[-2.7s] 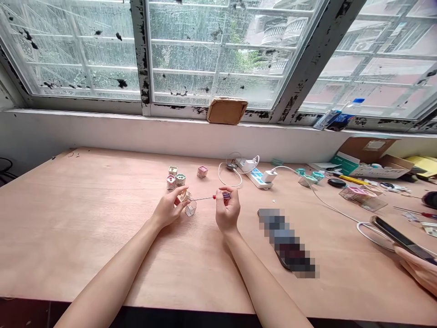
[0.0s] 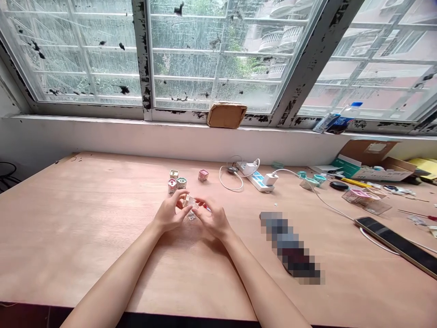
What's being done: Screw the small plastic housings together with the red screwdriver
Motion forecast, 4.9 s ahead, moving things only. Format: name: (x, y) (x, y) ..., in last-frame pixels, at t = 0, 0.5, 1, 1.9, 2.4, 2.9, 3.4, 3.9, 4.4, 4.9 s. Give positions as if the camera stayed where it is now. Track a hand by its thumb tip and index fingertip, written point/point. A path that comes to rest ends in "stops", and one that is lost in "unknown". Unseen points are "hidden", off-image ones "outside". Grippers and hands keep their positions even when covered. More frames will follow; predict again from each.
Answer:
right hand: (193, 208)/(193, 200) (195, 207)/(194, 202) (198, 209)/(196, 203) (195, 208)/(195, 205) (196, 205)/(197, 202) (204, 199)/(203, 202) (205, 194)/(204, 187) (200, 195)/(197, 191) (197, 205)/(193, 196) (205, 202)/(202, 198)

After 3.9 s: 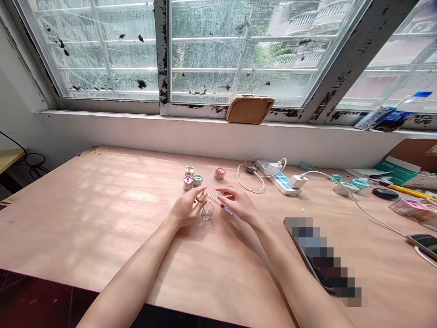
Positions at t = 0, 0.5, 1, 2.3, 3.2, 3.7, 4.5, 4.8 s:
beige housing top: (201, 196) (202, 197) (204, 202) (194, 196) (184, 186) stops
clear hexagonal housing base: (208, 212) (208, 212) (208, 212) (195, 201) (185, 190) stops
left hand: (205, 199)/(206, 188) (206, 203)/(209, 190) (206, 208)/(211, 195) (196, 205)/(196, 191) (187, 193)/(183, 181) (174, 209)/(170, 192) (155, 234)/(156, 218) unknown
right hand: (217, 194)/(213, 190) (214, 205)/(210, 195) (223, 202)/(219, 197) (232, 197)/(225, 197) (236, 197)/(229, 200) (238, 208)/(234, 206) (229, 232)/(234, 218) (229, 233)/(234, 217)

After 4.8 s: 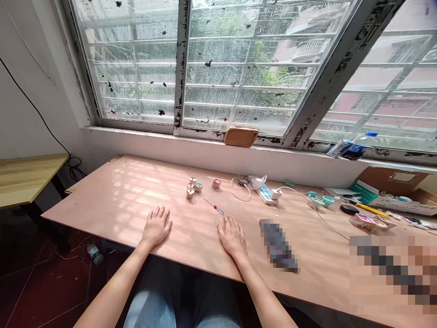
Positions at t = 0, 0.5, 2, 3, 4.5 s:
right hand: (221, 226)/(226, 217) (221, 225)/(226, 217) (219, 217)/(227, 208) (219, 212)/(221, 209) (222, 206)/(223, 207)

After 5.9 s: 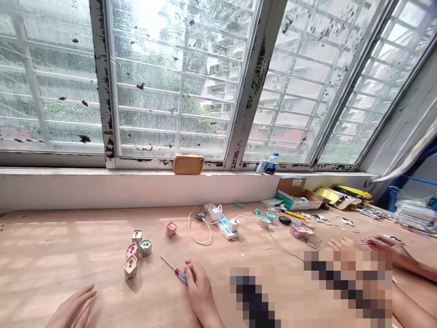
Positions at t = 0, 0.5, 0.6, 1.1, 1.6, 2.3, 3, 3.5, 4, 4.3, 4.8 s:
right hand: (189, 266)/(185, 276) (187, 268)/(184, 277) (185, 270)/(185, 279) (181, 271)/(182, 270) (177, 277)/(177, 274) (180, 266)/(179, 267) stops

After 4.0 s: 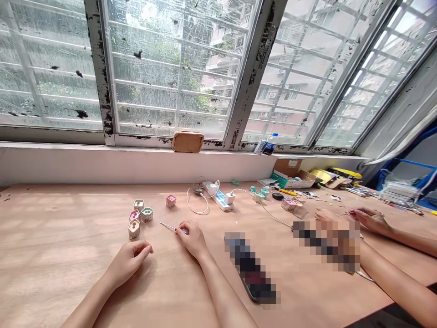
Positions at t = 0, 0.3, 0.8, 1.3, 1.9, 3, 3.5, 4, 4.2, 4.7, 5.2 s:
left hand: (151, 246)/(150, 256) (151, 245)/(150, 256) (150, 245)/(150, 255) (150, 245)/(150, 255) (150, 246)/(150, 256) (150, 246)/(150, 255) (150, 246)/(147, 257) (151, 245)/(133, 254) stops
right hand: (178, 229)/(178, 231) (178, 229)/(178, 232) (178, 229)/(178, 232) (178, 229)/(178, 231) (178, 229)/(178, 231) (178, 229)/(178, 231) (178, 229)/(178, 231) (178, 224)/(180, 219) (175, 222)/(180, 213) (167, 211)/(175, 202) (170, 203)/(174, 200)

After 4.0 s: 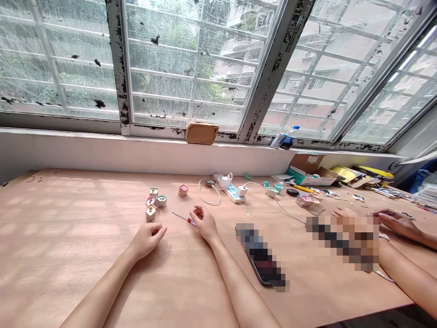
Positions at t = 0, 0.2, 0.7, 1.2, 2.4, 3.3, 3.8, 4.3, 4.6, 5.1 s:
pink housing top: (183, 188) (183, 188) (183, 190) (185, 188) (168, 232) (167, 221) (160, 221) (163, 221) stops
clear square housing base: (183, 193) (183, 193) (183, 194) (185, 192) (170, 239) (173, 234) (172, 234) (175, 231) stops
left hand: (167, 228)/(152, 235) (166, 227)/(151, 234) (166, 227)/(151, 234) (166, 227)/(151, 234) (170, 237)/(171, 225) (164, 223)/(164, 208) (161, 221)/(161, 218) (163, 222)/(162, 211) (164, 223)/(163, 212) (165, 224)/(165, 215)
right hand: (191, 212)/(193, 208) (188, 209)/(192, 202) (179, 200)/(187, 191) (183, 193)/(186, 190) (170, 242)/(167, 232) (176, 240)/(171, 227) (169, 244)/(171, 223) (177, 238)/(173, 226) (178, 238)/(174, 225) (174, 236)/(172, 223)

